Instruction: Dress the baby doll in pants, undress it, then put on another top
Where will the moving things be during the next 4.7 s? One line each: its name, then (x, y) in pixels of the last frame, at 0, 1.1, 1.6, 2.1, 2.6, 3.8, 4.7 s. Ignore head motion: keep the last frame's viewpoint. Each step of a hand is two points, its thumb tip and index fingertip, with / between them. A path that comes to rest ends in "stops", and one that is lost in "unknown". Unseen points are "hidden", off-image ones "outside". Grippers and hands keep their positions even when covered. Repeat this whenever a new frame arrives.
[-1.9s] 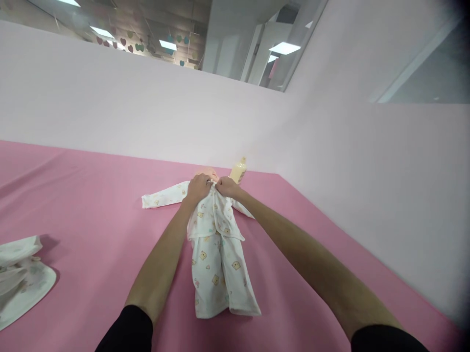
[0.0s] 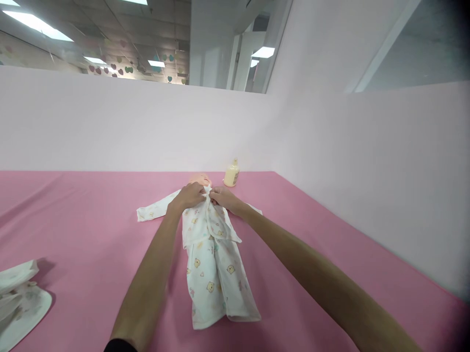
left hand: (202, 198)/(201, 200) (201, 197)/(204, 199) (201, 196)/(199, 196) (202, 198)/(201, 197) (198, 202)/(201, 201) (205, 218)/(199, 211) (208, 215)/(205, 213)
right hand: (211, 197)/(213, 201) (211, 199)/(210, 200) (217, 197)/(219, 198) (212, 209)/(213, 211) (210, 210)/(207, 211) (214, 216)/(214, 218) (213, 214)/(214, 216)

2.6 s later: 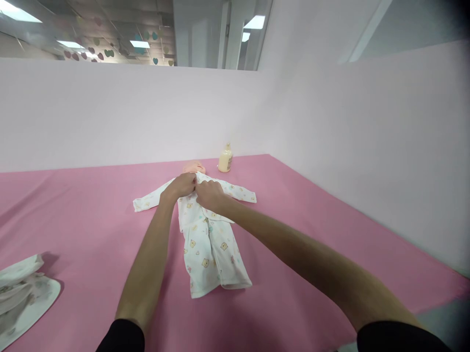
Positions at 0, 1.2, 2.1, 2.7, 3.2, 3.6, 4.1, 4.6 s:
left hand: (191, 189)/(194, 188) (199, 203)/(192, 197) (201, 201)/(198, 199) stops

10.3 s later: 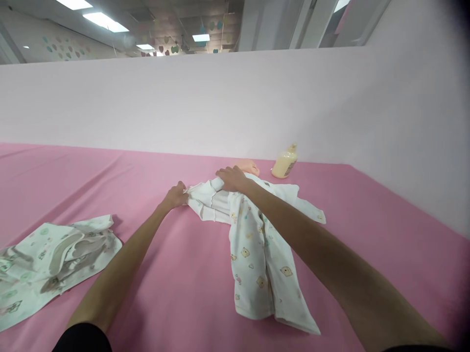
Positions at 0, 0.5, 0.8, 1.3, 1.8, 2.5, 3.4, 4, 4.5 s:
white baby top with yellow bear print: (210, 203) (212, 208) (211, 210) (215, 211) (216, 212) (214, 217) (214, 219) (213, 219) (211, 223)
left hand: (187, 196)/(186, 191) (199, 192)/(194, 191) (202, 190)/(195, 189) (211, 183)/(201, 190) (201, 190)/(195, 191) (206, 185)/(202, 193) (196, 191)/(195, 193) (204, 204)/(200, 200) (203, 203)/(198, 202)
right hand: (225, 183)/(218, 179) (221, 189)/(215, 182) (216, 193)/(211, 185) (216, 191)/(216, 183) (216, 191)/(217, 184) (213, 196)/(210, 189) (216, 194)/(216, 187) (213, 197)/(213, 188) (208, 196)/(206, 193)

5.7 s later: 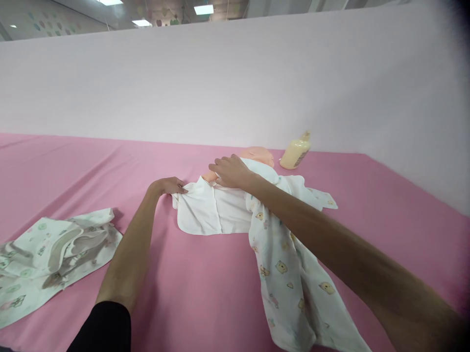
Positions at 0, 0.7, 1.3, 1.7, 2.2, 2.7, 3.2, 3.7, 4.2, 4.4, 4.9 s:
baby doll in printed pants: (272, 218) (268, 213) (278, 212) (264, 209) (261, 211) (267, 212) (261, 212) (259, 212) stops
white baby top with yellow bear print: (213, 209) (211, 208) (295, 194) (296, 193) (326, 192) (313, 195) (303, 199) (309, 203) (318, 199) (313, 199) (319, 207)
left hand: (190, 194)/(187, 194) (198, 178)/(196, 181) (261, 167)/(255, 171) (306, 185)/(294, 171) (297, 193)/(286, 164) (310, 195)/(294, 185) (302, 184)/(295, 183) (297, 193)/(298, 190) (296, 188)/(299, 182) (297, 188)/(300, 181) (302, 193)/(299, 191)
right hand: (219, 176)/(215, 172) (204, 177)/(201, 168) (325, 183)/(337, 183) (326, 186)/(322, 185) (392, 159)/(397, 155) (376, 165)/(378, 160) (347, 178)/(351, 175) (324, 196)/(333, 198) (368, 177)/(379, 184) (368, 178)/(370, 186) (324, 191)/(335, 195)

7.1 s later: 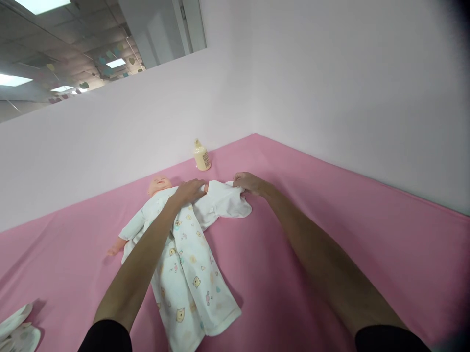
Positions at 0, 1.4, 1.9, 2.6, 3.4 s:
white baby top with yellow bear print: (219, 201) (221, 205) (219, 208) (209, 212) (215, 213)
left hand: (206, 191)/(207, 186) (208, 191)/(204, 187) (207, 190)/(203, 185) (139, 216)/(140, 214) (147, 249)/(148, 240)
right hand: (236, 187)/(237, 182) (237, 194)/(240, 190) (223, 193)/(224, 196) (206, 190)/(207, 194) (181, 206)/(180, 214)

